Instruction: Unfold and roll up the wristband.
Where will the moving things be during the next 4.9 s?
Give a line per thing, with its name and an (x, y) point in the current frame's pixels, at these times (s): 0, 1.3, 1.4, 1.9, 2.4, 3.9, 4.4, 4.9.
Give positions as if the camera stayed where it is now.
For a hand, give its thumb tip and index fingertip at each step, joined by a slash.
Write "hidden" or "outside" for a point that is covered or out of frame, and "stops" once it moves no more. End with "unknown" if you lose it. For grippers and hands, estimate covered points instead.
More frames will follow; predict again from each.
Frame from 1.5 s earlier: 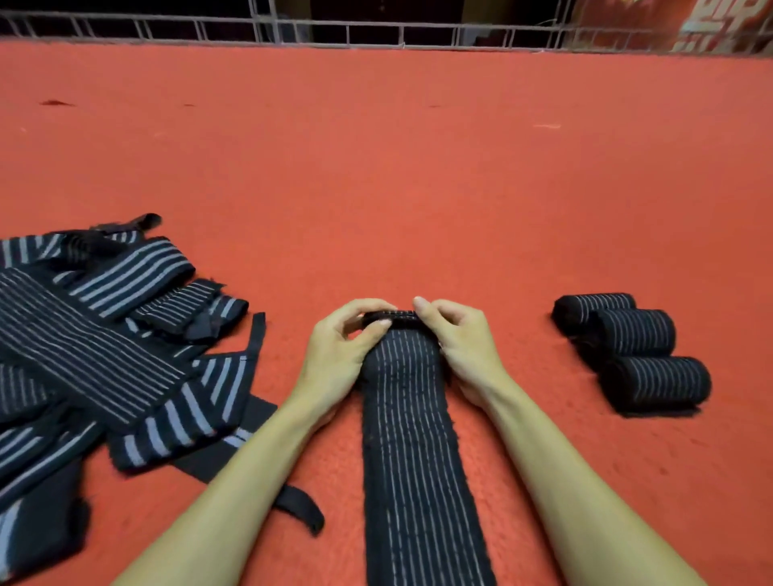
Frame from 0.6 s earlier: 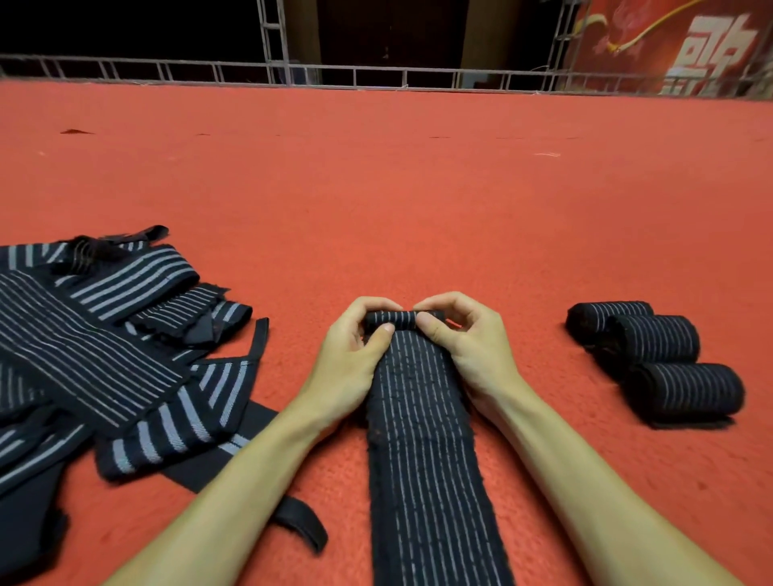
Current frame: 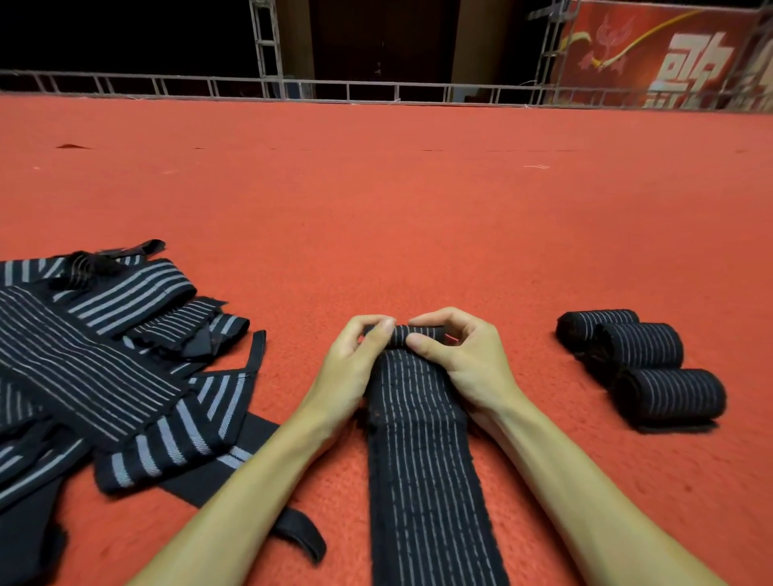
black pinstriped wristband: (420, 441) (420, 439) (422, 439) (416, 435) (418, 433) (389, 393) (409, 402) (413, 388)
left hand: (393, 322)/(401, 323) (386, 320)/(392, 315) (389, 322)/(395, 321) (398, 350)/(400, 330) (389, 313)/(392, 319) (343, 313)/(342, 302) (391, 367)/(399, 302) (399, 329)/(394, 322)
right hand: (405, 341)/(411, 329) (410, 340)/(409, 325) (411, 342)/(416, 331) (419, 308)/(405, 336) (421, 331)/(419, 327) (386, 376)/(398, 308) (410, 319)/(403, 338) (431, 349)/(416, 333)

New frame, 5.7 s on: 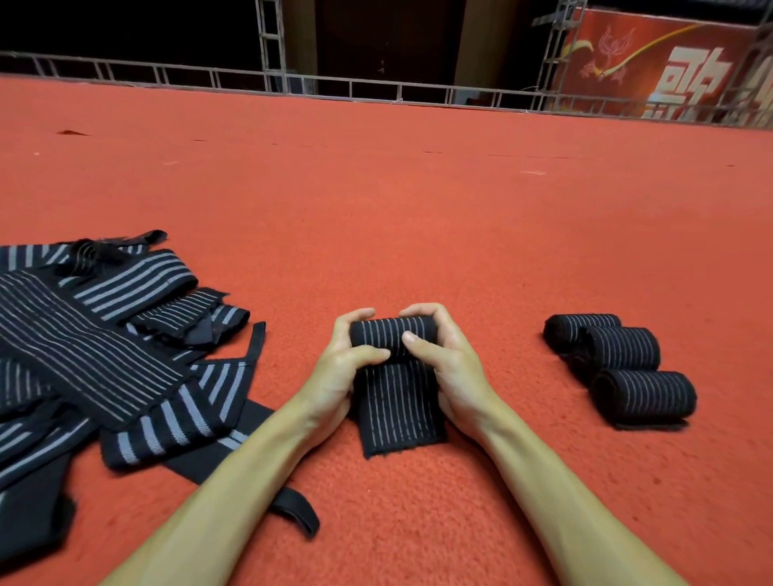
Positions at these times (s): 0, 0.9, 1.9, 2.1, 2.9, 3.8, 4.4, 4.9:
black pinstriped wristband: (396, 369) (390, 337) (400, 352) (475, 381) (670, 430) (687, 435) stops
short black pinstriped wristband: (82, 347) (82, 347) (82, 347) (82, 347) (82, 347) (82, 347) (67, 322) (352, 392)
left hand: (394, 352)/(383, 309) (384, 356)/(383, 306) (397, 364)/(382, 336) (470, 409)/(457, 365) (665, 441)/(624, 408) (130, 417)/(151, 389) (110, 376)/(128, 364) (311, 415)/(333, 403)
right hand: (400, 339)/(399, 320) (396, 325)/(400, 319) (412, 355)/(419, 333) (490, 392)/(493, 362) (696, 436)/(699, 407) (266, 415)/(262, 402) (159, 342)/(175, 370) (433, 358)/(410, 349)

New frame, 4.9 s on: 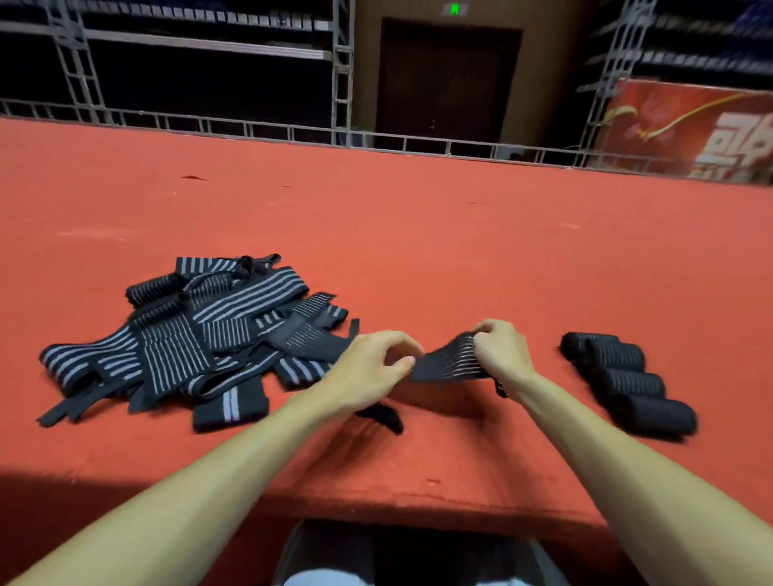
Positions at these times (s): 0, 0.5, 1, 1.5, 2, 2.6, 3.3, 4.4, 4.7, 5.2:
short black pinstriped wristband: (423, 365) (456, 398) (499, 405) (498, 367) (638, 364) (516, 420) (503, 443) (520, 473) stops
long black pinstriped wristband: (169, 350) (169, 350) (169, 350) (169, 350) (169, 350) (169, 350) (169, 350) (171, 331) (211, 303) (316, 323)
left hand: (411, 358)/(423, 354) (377, 366)/(388, 359) (361, 350)/(359, 348) (474, 330)/(459, 303) (638, 324)/(645, 320) (506, 401)/(500, 401) (484, 373)/(481, 362) (197, 361)/(206, 352) (267, 337)/(268, 331) (406, 377)/(411, 368)
right hand: (481, 342)/(465, 337) (519, 382)/(513, 365) (419, 368)/(419, 366) (498, 255)/(497, 256) (625, 193)/(627, 188) (526, 308)/(531, 308) (500, 342)/(497, 330) (288, 353)/(279, 343) (298, 308)/(289, 327) (379, 342)/(378, 335)

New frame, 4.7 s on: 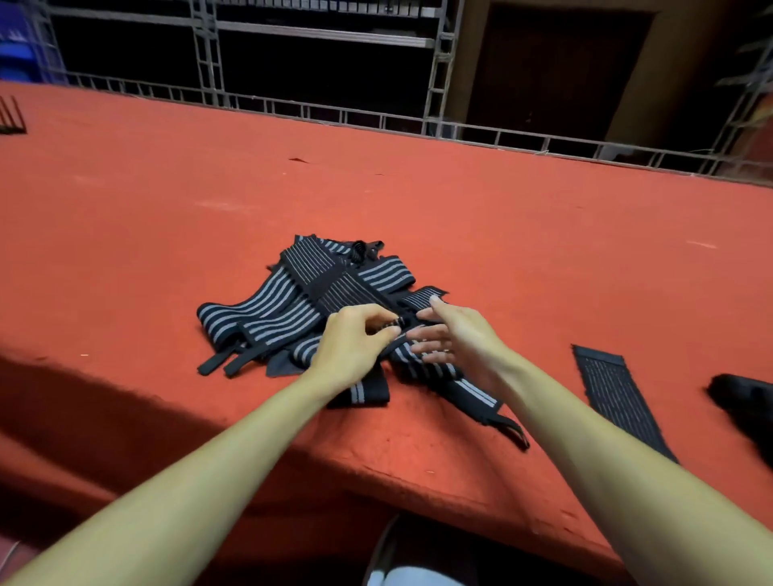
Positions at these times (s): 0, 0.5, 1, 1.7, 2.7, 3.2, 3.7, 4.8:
short black pinstriped wristband: (622, 405) (622, 405) (622, 405) (622, 405) (622, 405) (622, 405) (622, 405) (625, 470)
long black pinstriped wristband: (336, 284) (439, 320) (551, 408) (605, 427) (652, 381) (681, 477) (576, 445) (517, 465)
left hand: (397, 326)/(397, 320) (548, 395)/(553, 385) (492, 370)/(513, 371) (434, 352)/(443, 344) (637, 359)/(634, 351) (723, 378)/(734, 390) (570, 409)/(560, 403) (598, 387)/(603, 394)
right hand: (428, 302)/(416, 319) (511, 350)/(509, 342) (650, 408)/(643, 406) (454, 367)/(459, 358) (672, 289)/(671, 266) (767, 240)/(762, 236) (614, 321)/(623, 318) (614, 356)/(609, 349)

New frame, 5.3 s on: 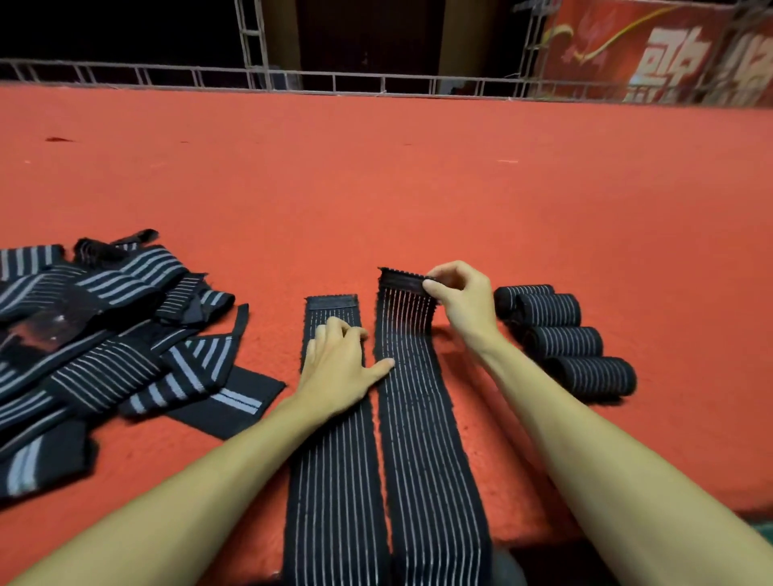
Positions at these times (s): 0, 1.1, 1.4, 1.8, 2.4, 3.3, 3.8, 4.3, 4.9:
short black pinstriped wristband: (420, 423) (340, 441) (340, 401) (343, 392) (329, 417) (361, 426) (371, 401) stops
long black pinstriped wristband: (335, 453) (335, 453) (337, 428) (339, 394) (343, 342) (358, 276) (360, 309) (365, 315) (358, 311)
left hand: (393, 357)/(369, 332) (310, 323)/(303, 309) (311, 293)/(316, 290) (310, 299)/(312, 292) (330, 291)/(336, 281) (336, 280)/(345, 274) (348, 309)/(357, 299) stops
right hand: (425, 286)/(427, 281) (354, 323)/(355, 317) (348, 300)/(350, 296) (346, 296)/(348, 295) (362, 279)/(357, 280) (378, 247)/(378, 287) (368, 291)/(362, 316) (367, 309)/(363, 306) (363, 299)/(361, 309)

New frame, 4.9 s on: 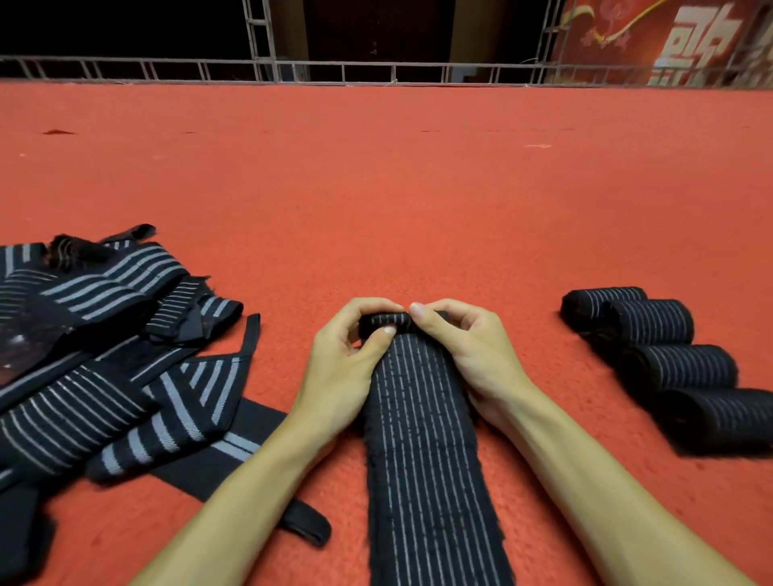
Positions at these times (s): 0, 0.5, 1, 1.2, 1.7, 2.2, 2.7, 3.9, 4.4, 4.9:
short black pinstriped wristband: (425, 447) (422, 443) (420, 443) (424, 439) (418, 444) (426, 444) (423, 442) (427, 427) (415, 410) (416, 393)
long black pinstriped wristband: (393, 321) (405, 324) (394, 325) (395, 324) (398, 323) (394, 328) (405, 328) (414, 333) (398, 330) (412, 338)
left hand: (393, 328)/(404, 312) (390, 307)/(404, 321) (382, 328)/(396, 312) (393, 332)/(399, 302) (384, 308)/(391, 314) (394, 333)/(404, 308) (390, 314)/(392, 306) (408, 317)/(404, 316) (401, 351)/(402, 318) (393, 319)/(398, 312)
right hand: (410, 310)/(405, 322) (409, 333)/(413, 316) (417, 303)/(406, 318) (415, 317)/(413, 315) (412, 335)/(417, 318) (411, 308)/(407, 323) (404, 338)/(412, 323) (444, 338)/(423, 321) (423, 297)/(410, 321) (431, 335)/(413, 302)

